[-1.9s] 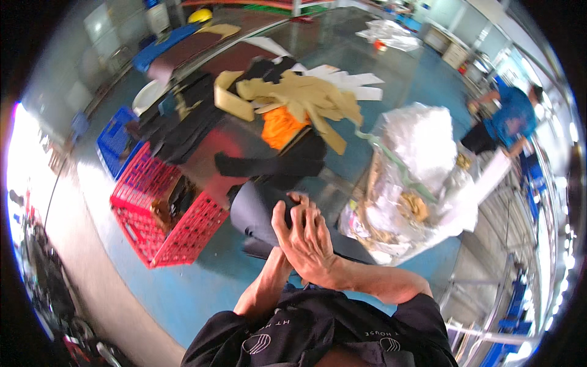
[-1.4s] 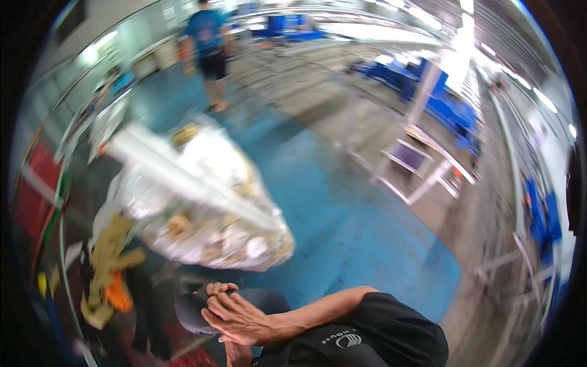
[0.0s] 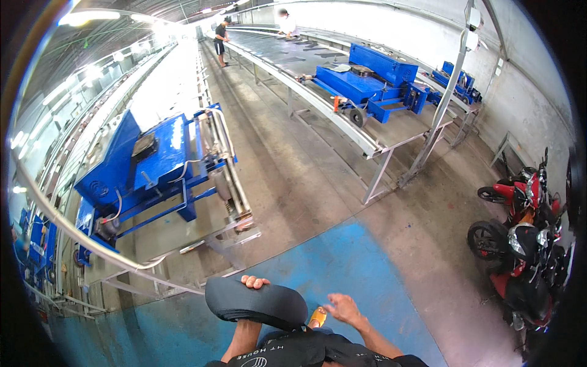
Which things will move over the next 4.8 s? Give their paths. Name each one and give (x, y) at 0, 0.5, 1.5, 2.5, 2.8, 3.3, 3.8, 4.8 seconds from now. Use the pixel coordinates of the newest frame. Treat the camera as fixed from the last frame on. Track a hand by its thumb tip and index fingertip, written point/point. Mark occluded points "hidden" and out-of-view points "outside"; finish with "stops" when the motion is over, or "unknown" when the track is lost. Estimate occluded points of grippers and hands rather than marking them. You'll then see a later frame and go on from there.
stack of dark gray fabric strips: (255, 302) (283, 186) (250, 106) (229, 76) (224, 68) (218, 68) (221, 62) (222, 53)
dark gray fabric strip: hidden hidden hidden hidden hidden (222, 58) (237, 55) (257, 51)
left hand: (239, 281)/(241, 282) (284, 178)/(288, 177) (238, 114)/(242, 111) (216, 81)/(220, 79) (217, 75)/(220, 73) (213, 67)/(216, 65) (217, 61)/(220, 60) (218, 54)/(220, 53)
right hand: (323, 306)/(328, 297) (312, 180)/(316, 172) (241, 100)/(237, 97) (222, 72)/(220, 72) (219, 64)/(218, 63) (222, 50)/(222, 50) (240, 46)/(241, 47) (219, 54)/(218, 52)

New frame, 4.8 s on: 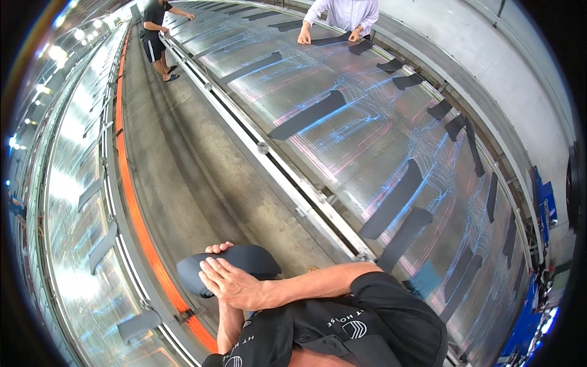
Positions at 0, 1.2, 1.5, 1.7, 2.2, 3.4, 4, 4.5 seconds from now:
stack of dark gray fabric strips: (226, 266) (185, 199) (183, 195) (176, 185) (149, 158) (144, 95) (143, 89) (140, 72)
dark gray fabric strip: hidden (309, 170) (312, 172) (317, 164) (318, 148) (318, 148) hidden hidden
dark gray fabric strip: hidden hidden hidden hidden (177, 90) (253, 84) stops
left hand: (200, 263)/(207, 254) (166, 183)/(177, 181) (164, 180)/(173, 177) (163, 172)/(169, 169) (146, 149)/(149, 147) (144, 95)/(146, 93) (141, 85)/(143, 83) (140, 76)/(143, 73)
right hand: (219, 293)/(203, 273) (332, 144)/(337, 147) (342, 147)/(347, 147) (348, 139)/(351, 136) (190, 84)/(194, 87) (141, 98)/(141, 94) (219, 48)/(221, 49) (148, 66)/(151, 60)

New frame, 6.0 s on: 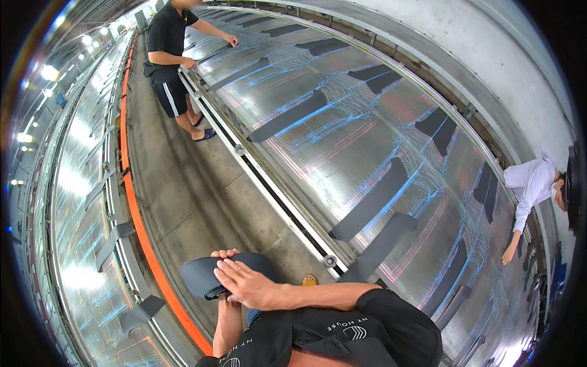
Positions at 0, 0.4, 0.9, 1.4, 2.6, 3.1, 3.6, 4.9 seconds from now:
stack of dark gray fabric strips: (223, 273) (187, 234) (181, 203) (166, 165) (145, 128) (143, 104) (146, 93) (153, 71)
dark gray fabric strip: hidden hidden (277, 156) (292, 144) (292, 144) (292, 144) (292, 144) hidden
dark gray fabric strip: hidden hidden hidden hidden hidden hidden (194, 75) (201, 64)
left hand: (210, 259)/(216, 257) (188, 220)/(195, 218) (174, 185)/(177, 185) (160, 163)/(168, 159) (144, 121)/(146, 119) (146, 104)/(147, 101) (146, 87)/(147, 86) (153, 67)/(154, 66)
right hand: (233, 292)/(221, 266) (192, 240)/(191, 233) (297, 132)/(298, 133) (175, 170)/(174, 148) (198, 89)/(205, 83) (144, 103)/(144, 100) (200, 58)/(200, 60) (169, 51)/(169, 52)

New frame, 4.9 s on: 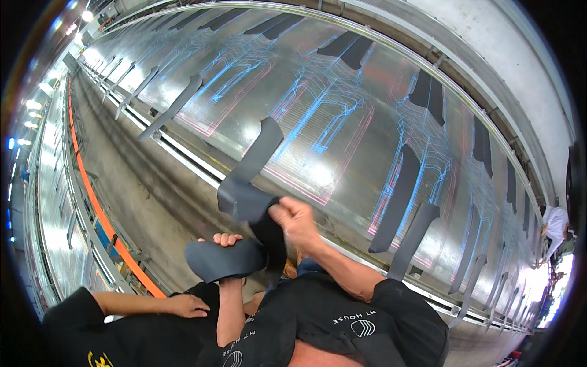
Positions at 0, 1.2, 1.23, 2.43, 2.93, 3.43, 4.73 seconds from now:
stack of dark gray fabric strips: (226, 259) (141, 202) (138, 200) (105, 178) (93, 166) (93, 149) (82, 133)
dark gray fabric strip: (257, 213) (306, 170) (306, 170) (306, 170) (306, 170) hidden hidden
dark gray fabric strip: hidden hidden hidden hidden (95, 150) (147, 104) (143, 92)
left hand: (202, 240)/(216, 244) (139, 191)/(143, 188) (136, 190)/(140, 187) (104, 175)/(104, 172) (94, 159)/(94, 157) (87, 147)/(89, 141) (79, 130)/(79, 128)
right hand: (270, 209)/(273, 215) (153, 209)/(151, 202) (149, 207)/(147, 199) (106, 182)/(103, 169) (101, 139)/(99, 138) (154, 92)/(160, 90) (113, 85)/(114, 84)

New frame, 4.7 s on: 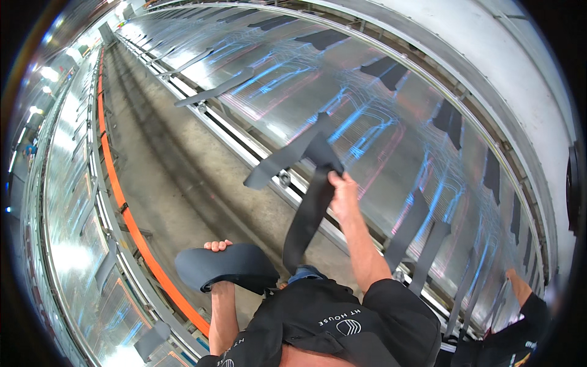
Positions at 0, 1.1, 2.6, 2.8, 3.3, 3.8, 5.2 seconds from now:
stack of dark gray fabric strips: (224, 266) (146, 176) (141, 139) (133, 140) (129, 134) (124, 113) (117, 91)
dark gray fabric strip: (314, 202) (350, 171) (350, 171) (350, 171) (350, 171) hidden hidden
dark gray fabric strip: hidden hidden hidden hidden (127, 105) (198, 83) (186, 61)
left hand: (203, 248)/(208, 248) (153, 166)/(158, 165) (136, 142)/(143, 137) (130, 141)/(134, 136) (129, 122)/(135, 120) (118, 109)/(122, 105) (113, 90)/(116, 86)
right hand: (329, 174)/(328, 169) (155, 177)/(155, 166) (140, 142)/(138, 125) (132, 140)/(131, 134) (138, 94)/(138, 95) (202, 71)/(208, 68) (177, 56)/(182, 53)

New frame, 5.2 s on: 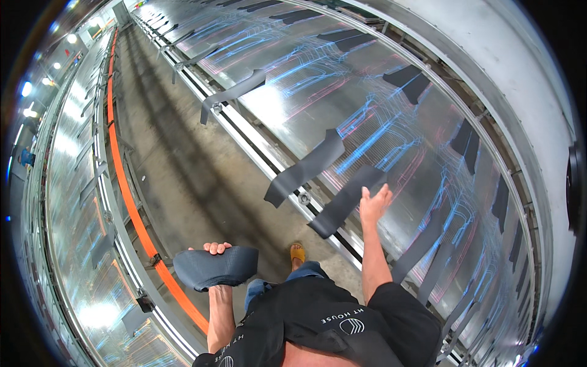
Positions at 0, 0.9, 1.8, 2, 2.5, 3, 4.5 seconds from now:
stack of dark gray fabric strips: (216, 266) (152, 178) (143, 130) (144, 124) (136, 110) (132, 99) (130, 70)
dark gray fabric strip: (346, 201) (361, 200) (361, 200) (361, 200) (361, 200) hidden hidden
dark gray fabric strip: hidden (146, 187) (269, 113) (269, 113) (269, 113) (269, 113) hidden
dark gray fabric strip: hidden hidden hidden hidden (170, 82) (214, 65) (214, 65)
left hand: (191, 249)/(206, 252) (151, 166)/(157, 168) (141, 128)/(148, 124) (138, 121)/(143, 116) (131, 104)/(134, 100) (126, 96)/(131, 91) (127, 69)/(130, 64)
right hand: (363, 189)/(375, 186) (164, 176)/(162, 169) (157, 132)/(158, 114) (148, 130)/(145, 118) (185, 66)/(183, 65) (181, 67)/(186, 59) (175, 42)/(180, 37)

